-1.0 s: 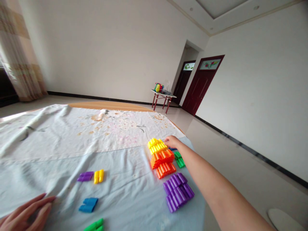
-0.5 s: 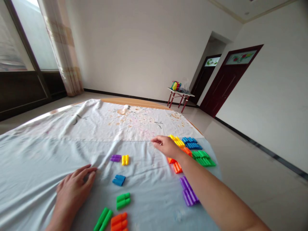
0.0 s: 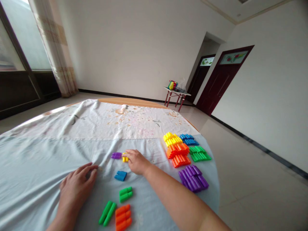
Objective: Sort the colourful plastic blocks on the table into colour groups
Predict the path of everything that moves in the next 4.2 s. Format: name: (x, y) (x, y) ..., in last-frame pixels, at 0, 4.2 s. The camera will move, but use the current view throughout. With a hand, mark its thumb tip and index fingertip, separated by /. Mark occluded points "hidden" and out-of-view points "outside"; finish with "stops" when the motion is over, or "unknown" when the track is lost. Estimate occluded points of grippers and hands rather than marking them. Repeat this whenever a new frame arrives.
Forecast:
right hand: (128, 162)/(121, 157) (141, 176)/(137, 171)

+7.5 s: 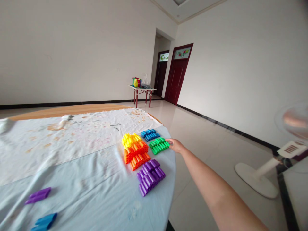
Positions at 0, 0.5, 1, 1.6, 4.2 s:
orange plastic block: outside outside outside outside (138, 146)
right hand: (171, 147)/(164, 141) (170, 147)/(163, 141) (171, 144)/(164, 137) (74, 218)/(60, 226) (138, 149)/(134, 141)

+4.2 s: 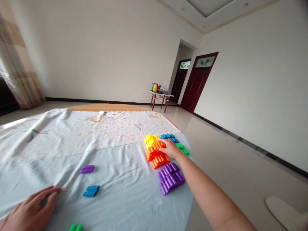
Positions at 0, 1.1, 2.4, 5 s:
small blue plastic block: (91, 191) (91, 191) (119, 182) (178, 137)
right hand: (161, 149)/(157, 141) (115, 190)/(111, 187) (119, 191)/(116, 179) (178, 140)/(177, 135)

